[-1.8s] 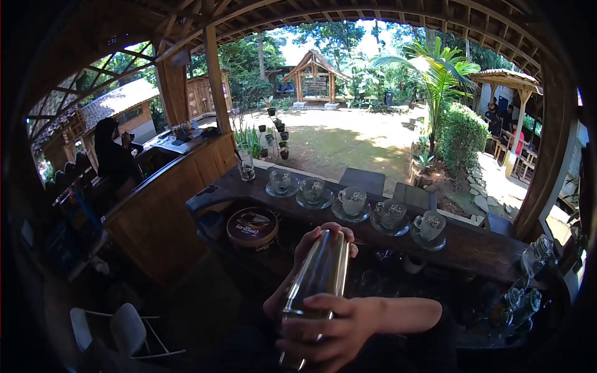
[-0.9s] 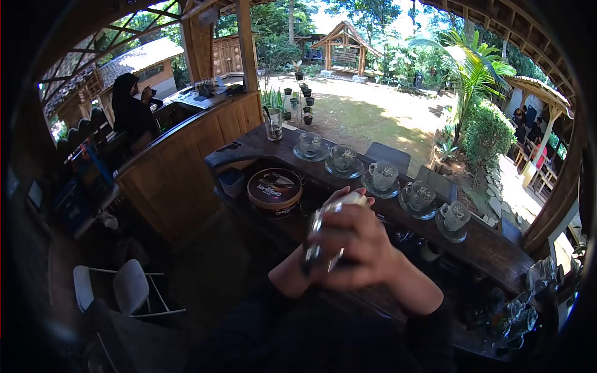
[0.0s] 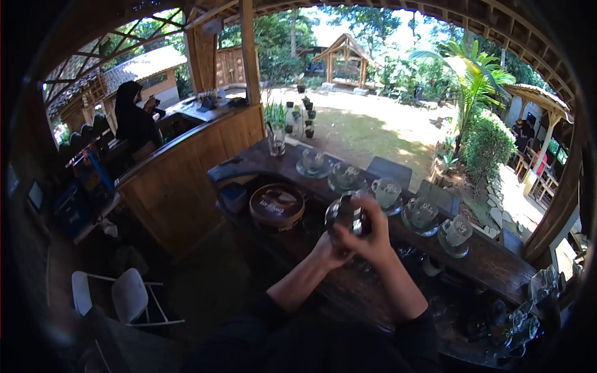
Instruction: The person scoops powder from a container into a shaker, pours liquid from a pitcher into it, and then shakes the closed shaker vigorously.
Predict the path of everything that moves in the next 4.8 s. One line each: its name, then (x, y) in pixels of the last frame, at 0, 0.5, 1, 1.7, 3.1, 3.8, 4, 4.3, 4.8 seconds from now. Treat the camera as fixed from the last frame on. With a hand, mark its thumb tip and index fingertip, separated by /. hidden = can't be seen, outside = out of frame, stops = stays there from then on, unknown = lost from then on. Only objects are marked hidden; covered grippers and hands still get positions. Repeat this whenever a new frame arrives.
stainless steel cocktail shaker: (347, 216) (340, 245) (362, 277) (445, 240) outside (523, 365) (528, 359) outside (522, 365)
left hand: (336, 221)/(351, 217) (339, 202)/(355, 202) (362, 209)/(385, 218) (421, 226)/(436, 230) (550, 303)/(554, 307) (542, 298)/(540, 306) (542, 298)/(538, 307) (542, 333)/(545, 333) (546, 303)/(543, 319)
right hand: (337, 229)/(348, 202) (329, 283)/(326, 275) (346, 344)/(338, 358) (437, 258)/(471, 238) unknown

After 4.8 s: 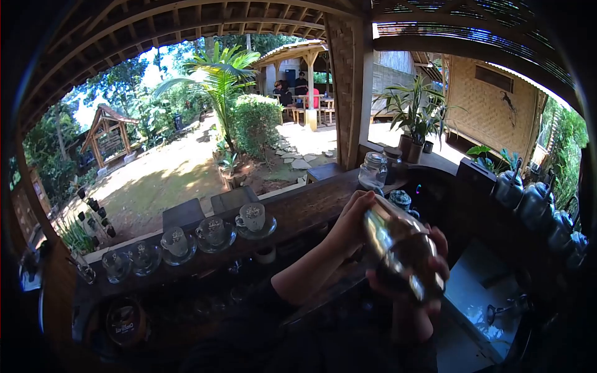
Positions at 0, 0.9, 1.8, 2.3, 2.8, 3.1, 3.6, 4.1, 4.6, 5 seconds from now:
stainless steel cocktail shaker: (401, 246) (408, 220) (409, 205) (419, 208) (426, 232) (391, 203) (305, 241) (230, 318) (188, 318) (180, 322)
left hand: (366, 193)/(382, 200) (381, 203)/(396, 208) (380, 192)/(396, 197) (386, 186)/(399, 189) (398, 187)/(412, 193) (362, 194)/(377, 195) (284, 222)/(300, 215) (186, 269)/(197, 256) (150, 278)/(156, 264) (143, 282)/(149, 271)
right hand: (371, 268)/(436, 283) (388, 232)/(433, 223) (396, 217)/(440, 199) (410, 224)/(454, 216) (411, 248)/(454, 251) (378, 226)/(410, 210) (309, 265)/(310, 250) (256, 345)/(254, 365) (227, 348)/outside (218, 353)/outside

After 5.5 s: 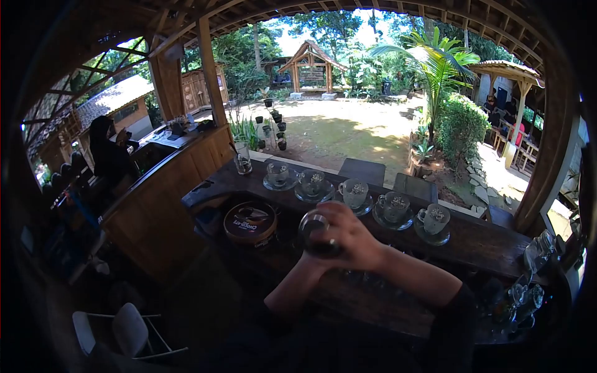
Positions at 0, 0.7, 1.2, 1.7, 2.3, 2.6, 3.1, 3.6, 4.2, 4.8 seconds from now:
stainless steel cocktail shaker: (322, 233) (302, 268) (315, 239) (326, 229) (323, 291) (343, 250) (326, 272) (318, 296) (330, 244) (311, 288)
left hand: (312, 219)/(311, 216) (294, 217)/(314, 216) (312, 229)/(326, 225) (324, 226)/(337, 223) (326, 231)/(344, 236) (336, 229)/(351, 228) (331, 220)/(347, 226) (315, 232)/(334, 239) (321, 231)/(334, 229) (314, 229)/(329, 225)
right hand: (318, 257)/(312, 234) (308, 307)/(300, 331) (312, 266)/(304, 237) (309, 290)/(296, 287) (321, 316)/(303, 326) (335, 273)/(344, 261) (320, 313)/(310, 334) (314, 341)/(302, 356) (316, 292)/(309, 289) (302, 320)/(295, 344)

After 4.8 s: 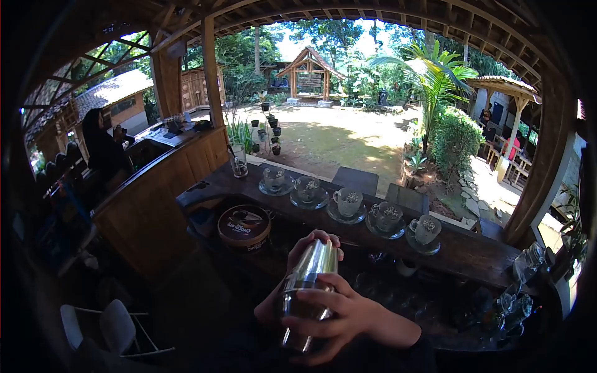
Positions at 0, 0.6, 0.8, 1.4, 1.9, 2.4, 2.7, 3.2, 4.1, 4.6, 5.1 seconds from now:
stainless steel cocktail shaker: (309, 291) (336, 242) (320, 304) (330, 253) (346, 243) (327, 284) (371, 241) (508, 303) (516, 358) (520, 340) (539, 262)
left hand: (312, 235)/(327, 231) (323, 239)/(334, 240) (319, 246)/(336, 251) (316, 238)/(331, 237) (332, 233)/(345, 232) (323, 233)/(338, 235) (349, 251)/(361, 254) (488, 253)/(493, 263) (545, 280)/(552, 288) (540, 260)/(547, 265) (523, 235)/(528, 247)
right hand: (300, 322)/(295, 345) (324, 267)/(341, 245) (317, 339)/(309, 350) (319, 280)/(332, 270) (336, 266)/(359, 242) (320, 325)/(319, 349) (357, 260)/(393, 228) (482, 321)/(538, 337) unknown

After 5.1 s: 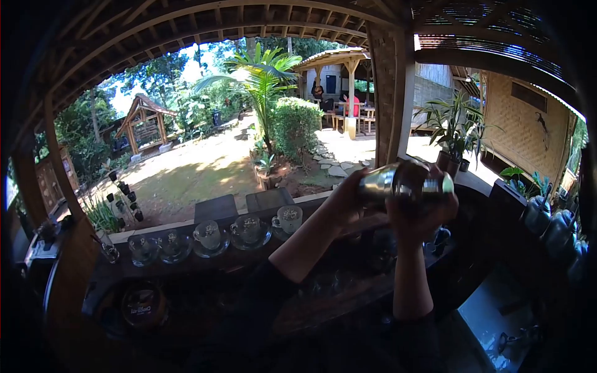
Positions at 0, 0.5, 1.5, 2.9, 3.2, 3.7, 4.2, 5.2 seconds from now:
stainless steel cocktail shaker: (401, 186) (402, 174) (418, 247) (377, 184) (328, 272) (219, 319) (188, 301) (184, 287)
left hand: (370, 176)/(385, 181) (364, 174)/(381, 179) (381, 183)/(398, 182) (346, 183)/(363, 182) (303, 209)/(324, 203) (193, 264)/(205, 258) (182, 270)/(191, 261) (182, 270)/(191, 260)
right hand: (386, 199)/(444, 182) (397, 176)/(445, 154) (391, 283)/(464, 265) (368, 202)/(408, 170) (330, 320)/(345, 351) (245, 359)/outside (202, 318)/(189, 330) (186, 311)/(165, 296)

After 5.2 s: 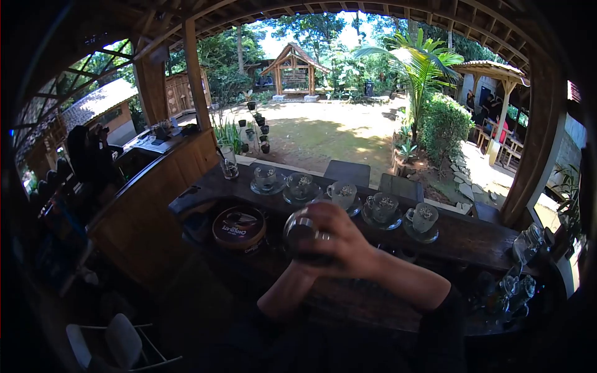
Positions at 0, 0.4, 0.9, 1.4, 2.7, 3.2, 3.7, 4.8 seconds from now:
stainless steel cocktail shaker: (309, 237) (309, 223) (309, 275) (315, 287) (318, 270) (329, 227) (351, 210) (497, 311)
left hand: (308, 218)/(322, 212) (306, 214)/(320, 209) (295, 228)/(310, 219) (306, 222)/(326, 220) (320, 203)/(340, 203) (333, 203)/(348, 201) (332, 219)/(347, 215) (484, 236)/(497, 250)
right hand: (305, 263)/(300, 243) (305, 251)/(309, 215) (312, 318)/(302, 322) (314, 326)/(305, 352) (322, 311)/(311, 341) (331, 259)/(328, 245) (342, 238)/(340, 212) (470, 309)/(503, 363)

